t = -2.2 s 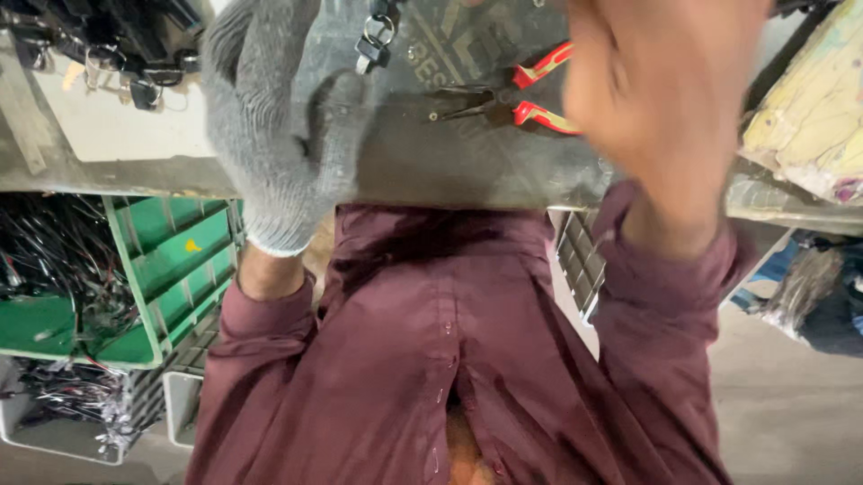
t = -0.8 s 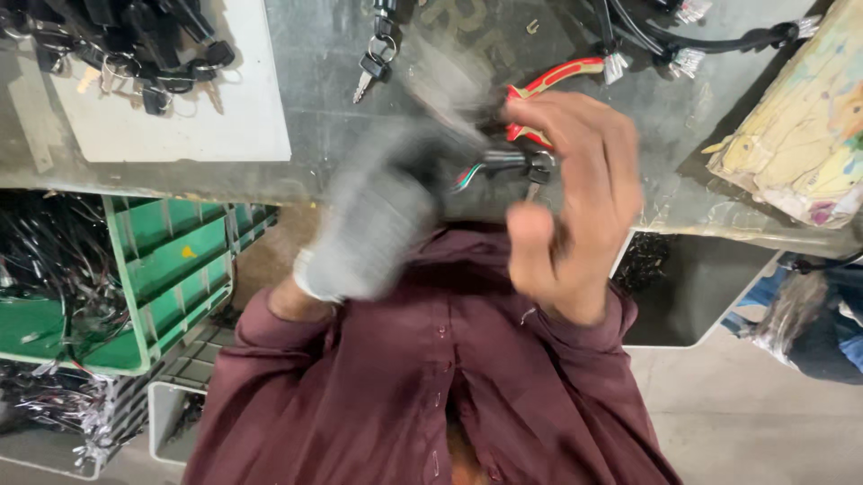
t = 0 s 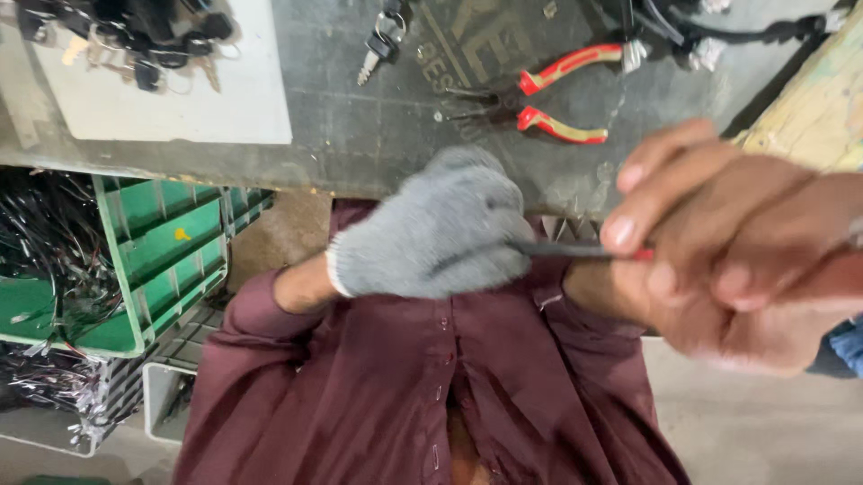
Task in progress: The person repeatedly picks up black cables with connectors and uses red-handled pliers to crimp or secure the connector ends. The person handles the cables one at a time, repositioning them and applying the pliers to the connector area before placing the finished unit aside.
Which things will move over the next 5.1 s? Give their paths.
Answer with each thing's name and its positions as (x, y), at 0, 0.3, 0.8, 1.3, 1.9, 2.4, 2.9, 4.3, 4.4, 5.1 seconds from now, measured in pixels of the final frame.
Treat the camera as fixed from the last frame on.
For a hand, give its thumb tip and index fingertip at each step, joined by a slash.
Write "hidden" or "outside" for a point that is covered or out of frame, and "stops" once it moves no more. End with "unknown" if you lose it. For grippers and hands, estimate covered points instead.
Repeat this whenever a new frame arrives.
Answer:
red-handled pliers: (519, 101) (519, 101) (519, 101) (519, 101) (519, 101) (519, 101) (569, 111) (501, 167) (501, 167) (507, 188)
black cable with ignition switch: (553, 249) (445, 124) (401, 142) (486, 114) (446, 159) (474, 115) (481, 146) (471, 149) (473, 142) (491, 183)
left hand: (514, 263)/(527, 229) (424, 151)/(457, 154) (437, 173)/(411, 114) (473, 168)/(466, 111) (475, 230)/(494, 186) (457, 179)/(466, 124) (456, 192)/(464, 144) (458, 192)/(445, 115) (430, 187)/(439, 124) (461, 241)/(480, 156)
right hand: (819, 274)/(732, 252) (570, 111)/(549, 67) (475, 177)/(483, 126) (500, 164)/(497, 122) (484, 219)/(465, 185) (498, 177)/(502, 122) (549, 142)/(565, 88) (490, 171)/(508, 152) (484, 149)/(513, 157) (454, 168)/(487, 154)

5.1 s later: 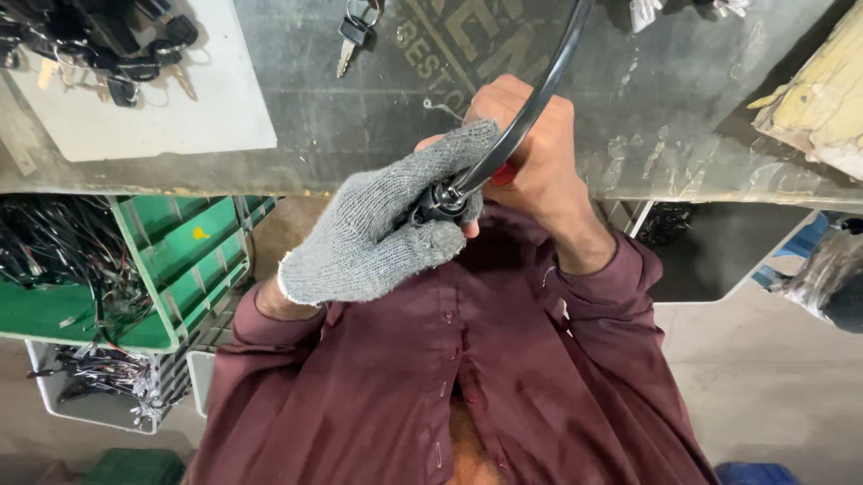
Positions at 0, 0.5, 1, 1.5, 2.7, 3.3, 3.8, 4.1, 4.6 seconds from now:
red-handled pliers: (502, 172) (504, 54) stops
black cable with ignition switch: (483, 170) (60, 90) hidden hidden hidden hidden hidden hidden hidden
black cable with ignition switch: hidden hidden outside (579, 77) (580, 262) (387, 98) (363, 162) (388, 133) (441, 103)
left hand: (456, 235)/(469, 141) (185, 90)/(87, 46) (394, 65)/outside (435, 153)/(451, 125) (550, 283)/(558, 257) (414, 116)/(405, 67) (447, 156)/(426, 127) (458, 158)/(444, 125) (463, 159)/(463, 108)
right hand: (449, 150)/(482, 134) (502, 56)/(532, 22) outside (517, 139)/(501, 93) outside/(767, 286) (448, 163)/(454, 132) (475, 149)/(459, 110) (460, 154)/(469, 108) (476, 154)/(457, 152)

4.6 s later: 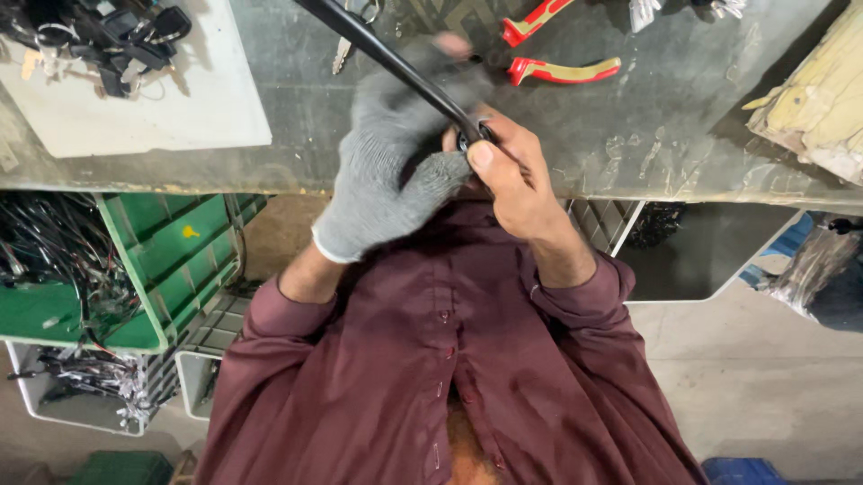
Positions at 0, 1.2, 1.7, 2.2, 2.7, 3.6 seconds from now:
red-handled pliers: (512, 51) (514, 50) (487, 138) (486, 137) (483, 151) (468, 150)
black cable with ignition switch: (438, 101) (412, 79) (470, 142) (454, 130) (464, 118) (469, 103)
left hand: (460, 158)/(461, 107) (408, 129)/(416, 86) (427, 189)/(435, 115) (451, 200)/(421, 92) (414, 182)/(415, 117) (404, 161)/(414, 98)
right hand: (473, 152)/(454, 151) (494, 97)/(537, 20) (460, 138)/(480, 106) (454, 146)/(483, 111) (479, 157)/(496, 136) (447, 160)/(466, 125)

